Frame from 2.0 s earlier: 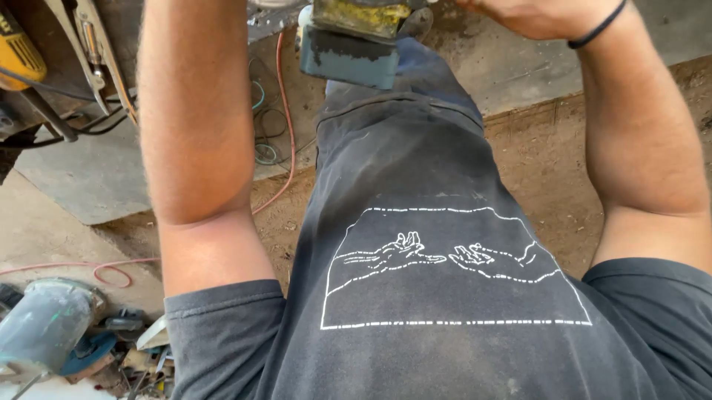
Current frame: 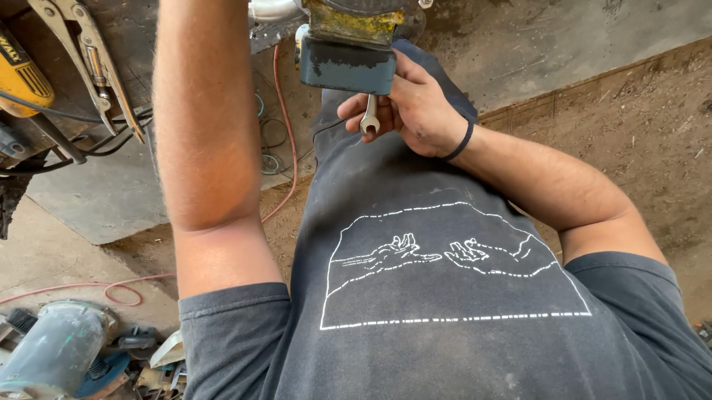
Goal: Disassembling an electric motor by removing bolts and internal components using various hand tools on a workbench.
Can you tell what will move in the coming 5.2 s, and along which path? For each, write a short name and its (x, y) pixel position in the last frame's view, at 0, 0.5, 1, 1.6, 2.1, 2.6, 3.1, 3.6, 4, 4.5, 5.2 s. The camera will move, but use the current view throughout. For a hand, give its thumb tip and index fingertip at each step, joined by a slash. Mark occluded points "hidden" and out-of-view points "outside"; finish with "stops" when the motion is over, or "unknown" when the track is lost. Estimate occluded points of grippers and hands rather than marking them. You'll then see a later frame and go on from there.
silver combination wrench: (372, 109) outside outside (438, 45) (403, 64) (391, 77) (417, 53) outside (416, 48) (382, 82) outside
right hand: (372, 71)/(359, 68) outside outside (449, 71)/(456, 77) (399, 88)/(405, 100) (384, 75)/(399, 101) (409, 58)/(432, 74) (478, 1)/(472, 9) (412, 79)/(406, 64) (377, 72)/(385, 99) outside

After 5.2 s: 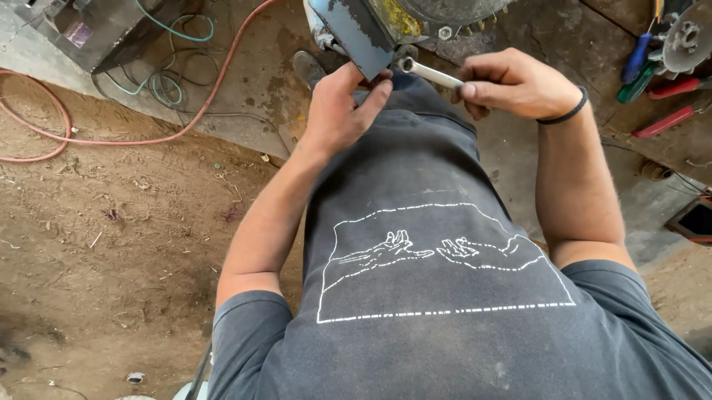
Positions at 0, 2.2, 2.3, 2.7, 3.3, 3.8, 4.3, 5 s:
silver combination wrench: (447, 81) (480, 69) (471, 77) (404, 80) (346, 76) (445, 60) (404, 86) (343, 73)
right hand: (462, 88)/(465, 99) (483, 90)/(476, 93) (470, 102)/(466, 102) (393, 93)/(393, 86) (357, 53)/(345, 66) (435, 57)/(448, 68) (394, 90)/(394, 96) (354, 53)/(343, 66)

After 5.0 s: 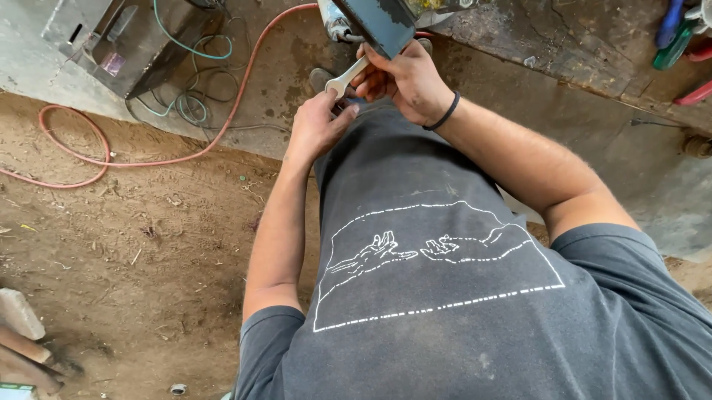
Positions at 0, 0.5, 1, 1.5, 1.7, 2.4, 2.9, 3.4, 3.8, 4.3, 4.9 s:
silver combination wrench: (358, 68) (464, 21) (393, 69) (361, 67) (359, 66) (410, 72) (465, 40) (390, 74) (361, 73) (375, 78) (471, 36)
left hand: (355, 108)/(339, 110) (359, 110)/(359, 97) (369, 118)/(373, 99) (361, 118)/(351, 116) (361, 113)/(349, 113) (366, 115)/(364, 103) (371, 112)/(369, 101) (364, 120)/(365, 104) (359, 114)/(350, 115) (368, 121)/(363, 102) (372, 115)/(372, 104)
right hand: (368, 46)/(357, 62) (476, 30)/(482, 42) (378, 88)/(386, 84) (365, 54)/(354, 63) (359, 54)/(347, 61) (406, 75)/(401, 87) (476, 56)/(468, 56) (375, 86)/(373, 82) (362, 59)/(350, 64) (370, 74)/(359, 84) (477, 43)/(482, 55)

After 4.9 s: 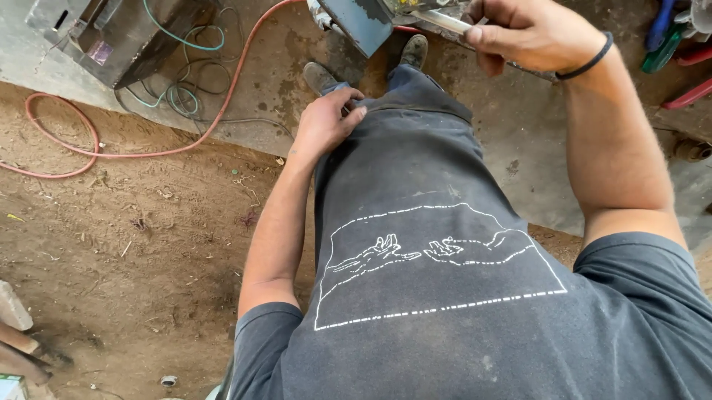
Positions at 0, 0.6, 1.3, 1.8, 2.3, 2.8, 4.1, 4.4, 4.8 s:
silver combination wrench: (462, 29) (372, 76) (354, 72) (342, 63) (407, 64) (422, 62) (496, 62) (493, 64) (494, 57)
left hand: (363, 109)/(362, 98) (361, 111)/(359, 104) (352, 112)/(350, 105) (356, 115)/(354, 104) (357, 114)/(357, 103) (359, 112)/(358, 103) outside/(411, 2) outside outside/(407, 0)
right hand: (468, 36)/(474, 49) (368, 79)/(364, 109) (364, 47)/(351, 65) (355, 38)/(339, 56) (399, 58)/(407, 80) (423, 81)/(425, 80) (516, 73)/(544, 58) (513, 74)/(535, 63) (511, 70)/(535, 59)

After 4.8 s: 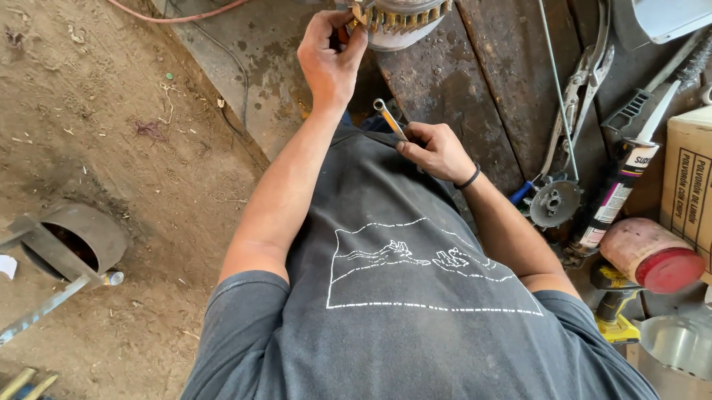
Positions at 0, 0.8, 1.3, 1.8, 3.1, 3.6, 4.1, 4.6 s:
silver combination wrench: (395, 127) (391, 116) (376, 99) (317, 55) (362, 82) (366, 83) (305, 56) (280, 29)
left hand: (360, 28)/(353, 24) (360, 26)/(352, 11) (354, 29)/(350, 15) (288, 19)/(296, 14) (287, 29)/(297, 31) (299, 53)/(309, 53) (292, 28)/(297, 40) (251, 11)/(289, 7)
right hand: (400, 145)/(418, 151) (392, 134)/(405, 141) (367, 113)/(373, 121) (304, 54)/(304, 62) (354, 89)/(370, 109) (364, 91)/(371, 104) (286, 56)/(301, 54) (289, 21)/(286, 29)

